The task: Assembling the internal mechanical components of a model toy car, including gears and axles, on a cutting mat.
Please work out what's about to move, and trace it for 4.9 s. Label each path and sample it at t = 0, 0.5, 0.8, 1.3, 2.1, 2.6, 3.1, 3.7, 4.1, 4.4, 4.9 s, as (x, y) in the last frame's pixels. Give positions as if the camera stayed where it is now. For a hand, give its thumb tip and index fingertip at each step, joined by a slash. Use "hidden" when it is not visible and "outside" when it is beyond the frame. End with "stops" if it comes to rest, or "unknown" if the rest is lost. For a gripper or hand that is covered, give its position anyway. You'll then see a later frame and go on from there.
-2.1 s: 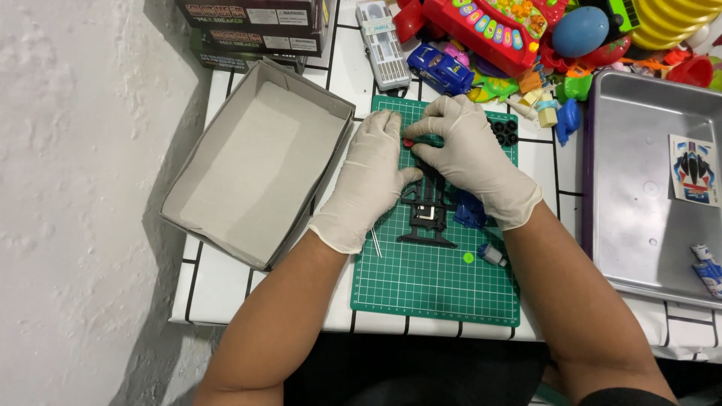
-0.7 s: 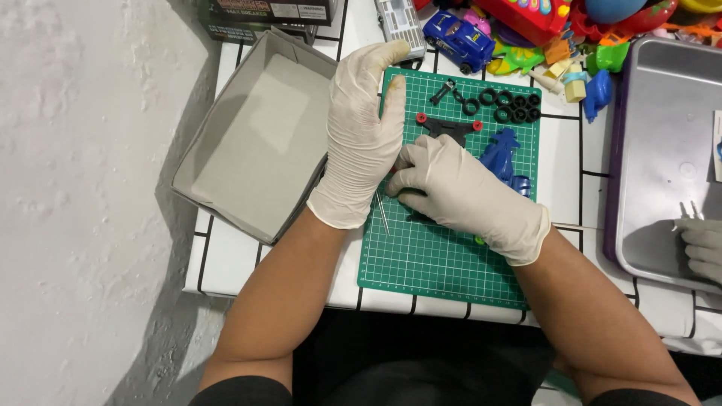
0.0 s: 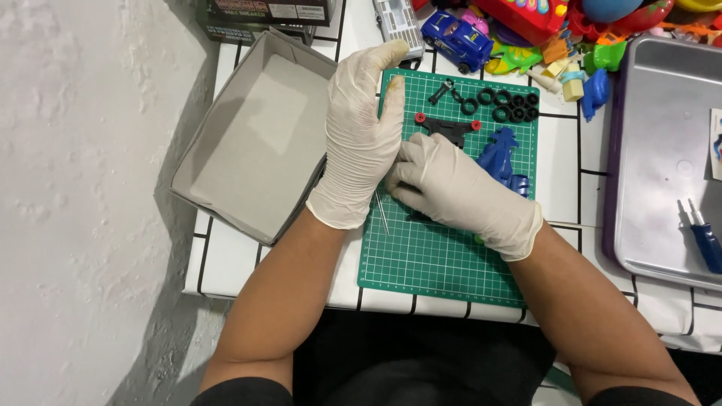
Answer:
black toy car chassis: (447, 133) (447, 133) (447, 133) (447, 133) (447, 133) (447, 133) (447, 133) (450, 175) stops
tiny silver screw: hidden (478, 117) (481, 116) (481, 116) (496, 109) (489, 114) (489, 114) (487, 117) (481, 115) stops
left hand: (393, 79)/(402, 47) (471, 122)/(474, 110) (471, 121)/(473, 114) (468, 117)/(470, 113) (463, 163)/(464, 99) (444, 151)/(463, 98) (448, 149)/(468, 103) (448, 148)/(455, 108) (449, 145)/(459, 106) stops
right hand: (388, 189)/(391, 191) (474, 120)/(479, 118) (476, 115)/(481, 112) (474, 122)/(482, 111) (496, 110)/(498, 111) (485, 117)/(487, 114) (483, 116)/(489, 117) (483, 117)/(487, 118) (480, 119)/(484, 116) stops

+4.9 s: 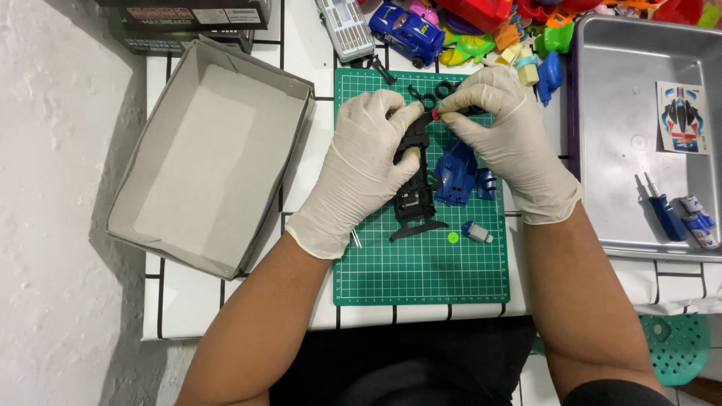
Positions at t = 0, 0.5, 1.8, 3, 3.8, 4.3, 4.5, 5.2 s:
tiny silver screw: (438, 114) (437, 115) (438, 116) (435, 128) (438, 134) stops
left hand: (414, 148)/(418, 106) (411, 147)/(419, 105) (414, 149)/(423, 106) (413, 156)/(423, 119) (401, 137)/(418, 105) (348, 97)/(356, 59) (336, 98)/(346, 61) (330, 95)/(343, 67)
right hand: (437, 114)/(442, 112) (436, 114)/(440, 111) (447, 118)/(444, 107) (484, 88)/(483, 59) (481, 88)/(477, 69) (396, 170)/(417, 156) (377, 201)/(389, 201) (350, 217)/(353, 208)

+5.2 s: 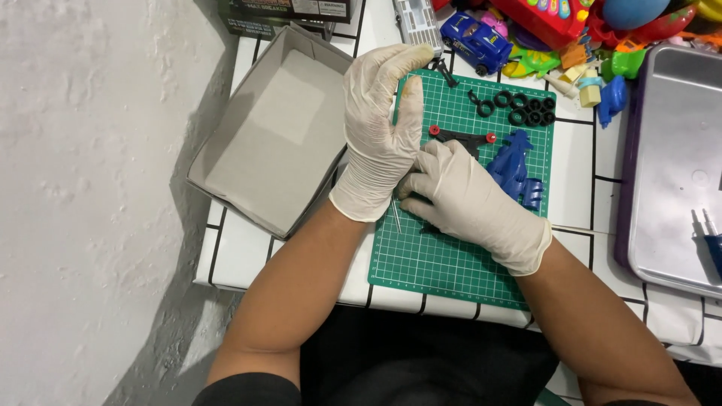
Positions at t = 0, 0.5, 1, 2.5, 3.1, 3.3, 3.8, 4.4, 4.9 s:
black toy car chassis: (460, 143) (460, 143) (460, 143) (460, 143) (460, 143) (480, 186) (494, 184) (498, 182) (489, 180)
tiny silver screw: hidden hidden (492, 120) (506, 107) (510, 106) (481, 134) (475, 136) (474, 119) (473, 118)
left hand: (413, 77)/(428, 55) (427, 83)/(444, 64) (499, 124)/(502, 111) (451, 109)/(469, 87) (452, 163)/(464, 104) (456, 161)/(470, 101) (465, 153)/(472, 84) (484, 152)/(483, 78) (489, 154)/(490, 74)
right hand: (398, 201)/(403, 194) (437, 165)/(439, 163) (493, 115)/(488, 113) (508, 104)/(511, 101) (512, 101)/(518, 97) (475, 136)/(483, 128) (473, 139)/(477, 138) (474, 118)/(480, 113) (474, 115)/(478, 111)

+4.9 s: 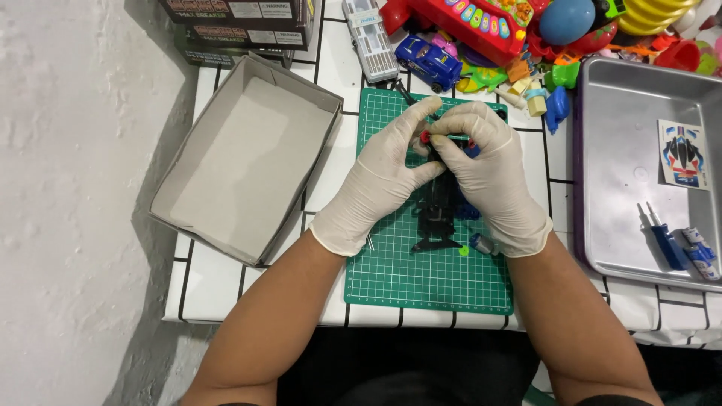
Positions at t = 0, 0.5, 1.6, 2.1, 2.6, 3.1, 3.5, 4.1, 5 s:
black toy car chassis: (438, 197) (433, 198) (432, 201) (435, 202) (436, 201) (437, 203) (438, 203) (438, 195) (440, 215)
tiny silver screw: (429, 135) (427, 136) (423, 141) (422, 142) (421, 142) (415, 143) (410, 143) (403, 144) (402, 147)
left hand: (448, 168)/(440, 94) (445, 169)/(434, 95) (447, 170)/(432, 93) (445, 171)/(433, 97) (440, 174)/(428, 98) (444, 170)/(431, 93) (440, 173)/(427, 99) (421, 172)/(417, 101) (411, 116)/(409, 82)
right hand: (430, 132)/(433, 129) (430, 134)/(429, 130) (428, 141)/(424, 134) (427, 144)/(427, 140) (428, 148)/(422, 136) (426, 145)/(421, 142) (424, 148)/(421, 143) (441, 168)/(440, 135) (431, 176)/(430, 145)

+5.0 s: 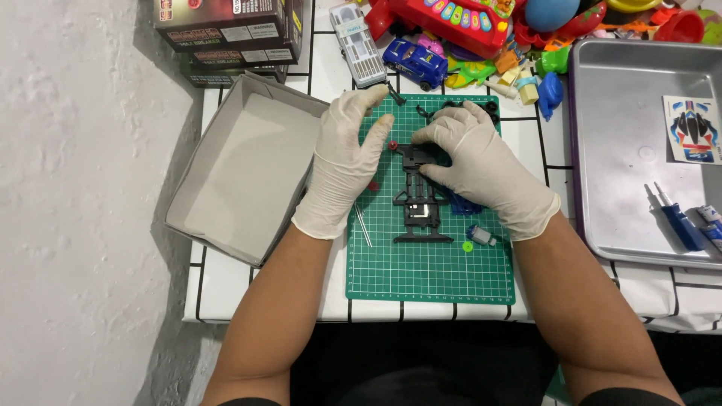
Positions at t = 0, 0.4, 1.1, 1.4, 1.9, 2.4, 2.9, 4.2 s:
small red guide roller: hidden (371, 187) (403, 152) (422, 131) (423, 136) (451, 210) (454, 244) (453, 242)
left hand: (391, 115)/(386, 83) (369, 101)/(369, 90) (378, 109)/(386, 97) (421, 135)/(422, 130) (421, 139)/(422, 142) (437, 200)/(450, 159) (429, 240)/(450, 182) (436, 204)/(445, 168)
right hand: (423, 171)/(419, 141) (384, 188)/(383, 175) (387, 163)/(386, 161) (421, 130)/(418, 120) (417, 143)/(421, 116) (454, 218)/(448, 204) (453, 251)/(450, 236) (467, 239)/(492, 239)

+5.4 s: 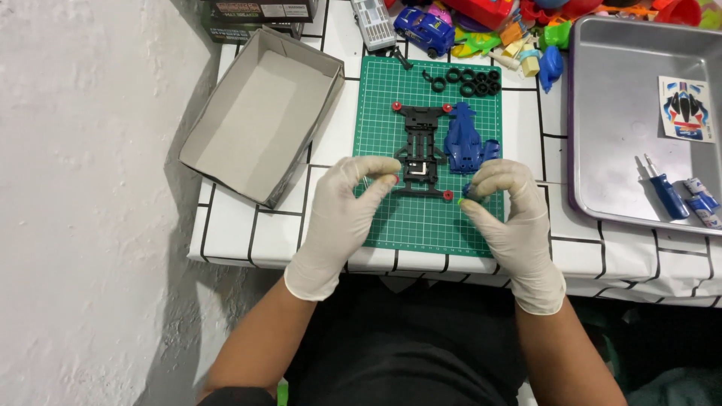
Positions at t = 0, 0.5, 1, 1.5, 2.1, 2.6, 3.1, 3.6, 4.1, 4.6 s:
small red guide roller: (397, 180) (409, 215) (415, 191) (391, 195) stops
left hand: (397, 178)/(400, 168) (410, 212)/(406, 200) (385, 200)/(377, 165) (388, 200)/(379, 191) (388, 199)/(380, 188) (373, 188)/(377, 167) (373, 186)/(378, 173) (355, 180)/(361, 154) (366, 173)/(368, 164) (369, 165)/(369, 155)
right hand: (457, 196)/(478, 198) (399, 223)/(404, 205) (411, 196)/(413, 181) (391, 196)/(386, 183) (391, 196)/(385, 184) (391, 196)/(386, 184) (392, 202)/(395, 185) (396, 209)/(398, 190) (435, 187)/(433, 174) (442, 188)/(439, 175)

